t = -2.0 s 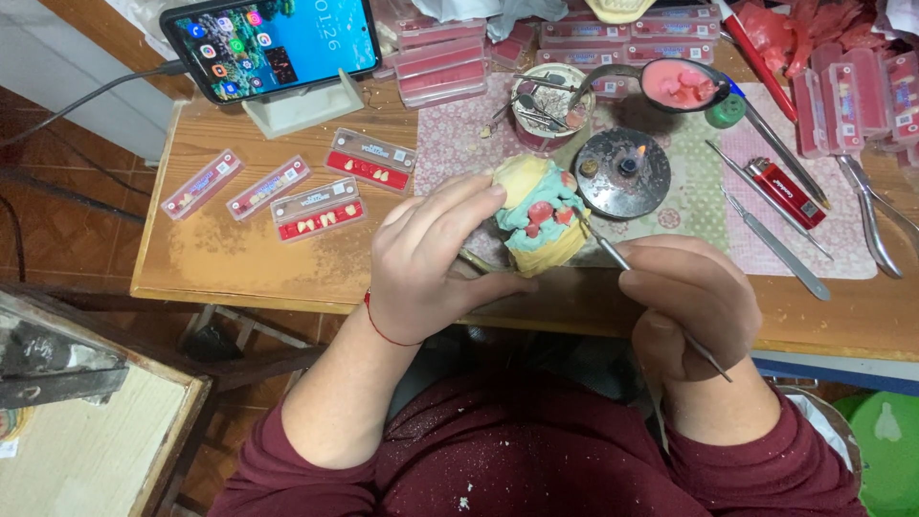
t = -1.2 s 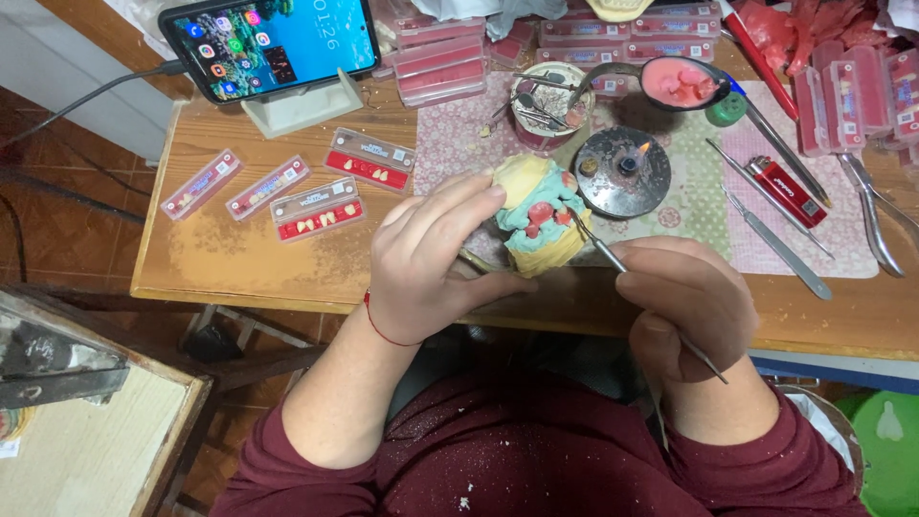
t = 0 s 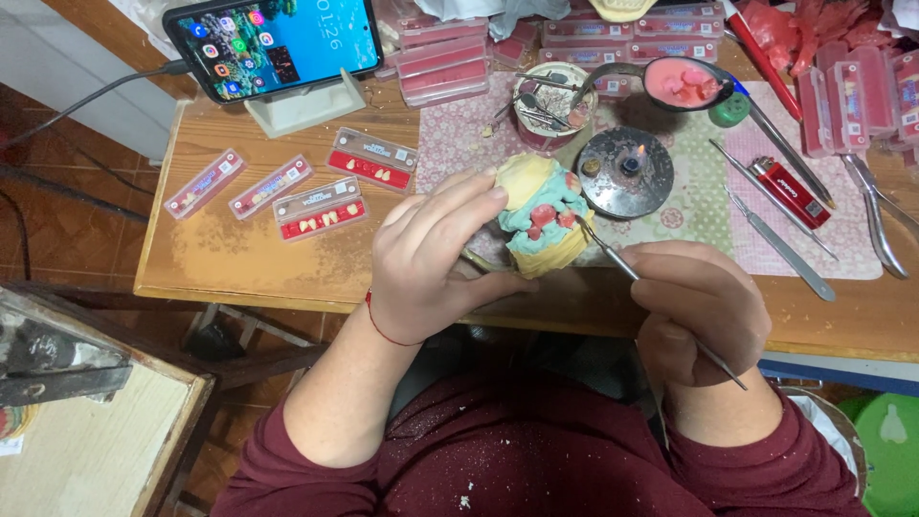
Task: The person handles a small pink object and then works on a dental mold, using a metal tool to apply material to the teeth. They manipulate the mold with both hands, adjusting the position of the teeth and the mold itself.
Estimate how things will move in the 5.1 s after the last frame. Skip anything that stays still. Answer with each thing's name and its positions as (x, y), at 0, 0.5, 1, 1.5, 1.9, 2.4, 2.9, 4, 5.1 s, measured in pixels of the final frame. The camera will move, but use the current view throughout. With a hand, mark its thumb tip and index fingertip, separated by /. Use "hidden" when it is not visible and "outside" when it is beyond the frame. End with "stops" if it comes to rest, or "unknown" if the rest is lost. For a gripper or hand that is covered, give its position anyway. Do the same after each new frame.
metal wax carving tool: (661, 302) (654, 299) (725, 196) (730, 196) (727, 233) (662, 297) (643, 298) (641, 303) (634, 307)
right hand: (661, 307)/(642, 282) (654, 322)/(639, 280) (742, 184)/(712, 176) (745, 184)/(711, 184) (745, 216)/(712, 201) (663, 319)/(641, 271) (636, 318)/(619, 278) (632, 323)/(619, 279) (625, 322)/(613, 286)

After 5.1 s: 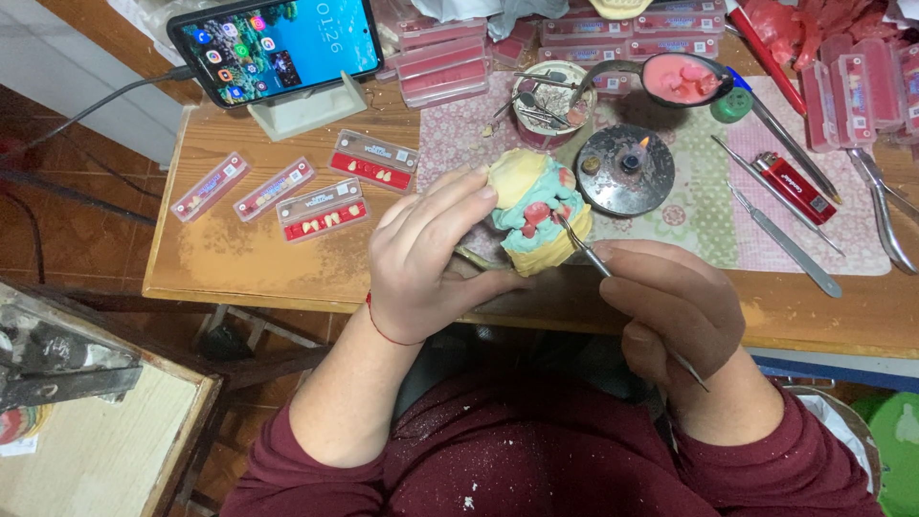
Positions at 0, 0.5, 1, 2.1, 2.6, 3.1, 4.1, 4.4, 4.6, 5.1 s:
yellow and teal dental mold on articulator: (528, 215) (529, 216) (530, 215) (519, 213) (519, 212) (508, 204) (388, 152) (436, 173) (449, 182) (503, 231)
metal wax carving tool: (632, 302) (643, 297) (639, 301) (768, 167) (764, 186) (709, 213) (702, 197) stops
left hand: (533, 276)/(489, 192) (533, 278)/(491, 192) (530, 273)/(491, 191) (527, 276)/(489, 190) (531, 276)/(492, 188) (531, 271)/(479, 183) (442, 219)/(339, 153) (485, 242)/(391, 167) (494, 254)/(413, 177) (507, 305)/(470, 215)
right hand: (623, 316)/(611, 281) (635, 312)/(623, 274) (628, 318)/(615, 278) (807, 166)/(777, 151) (789, 209)/(809, 127) (724, 219)/(726, 203) (454, 348)/(463, 254) (649, 362)/(715, 284) (850, 383)/outside (618, 328)/(640, 252)

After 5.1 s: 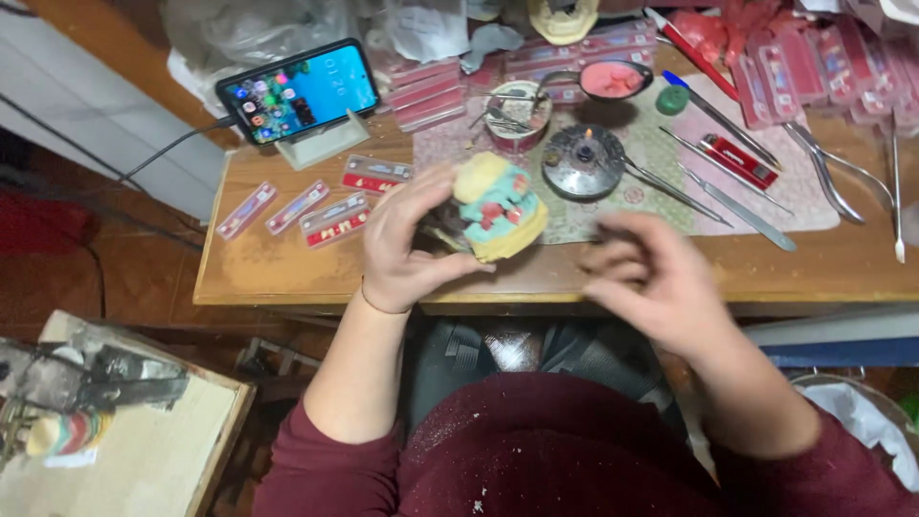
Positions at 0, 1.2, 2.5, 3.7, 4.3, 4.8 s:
left hand: (489, 266)/(449, 186) (454, 257)/(474, 211) (324, 234)/(326, 232) (331, 235)/(330, 236) (328, 237)/(320, 234) (298, 314)/(283, 315)
right hand: (594, 291)/(606, 224) (517, 272)/(549, 165) (342, 296)/(332, 221) (340, 309)/(336, 228) (334, 302)/(337, 226) (352, 312)/(347, 309)

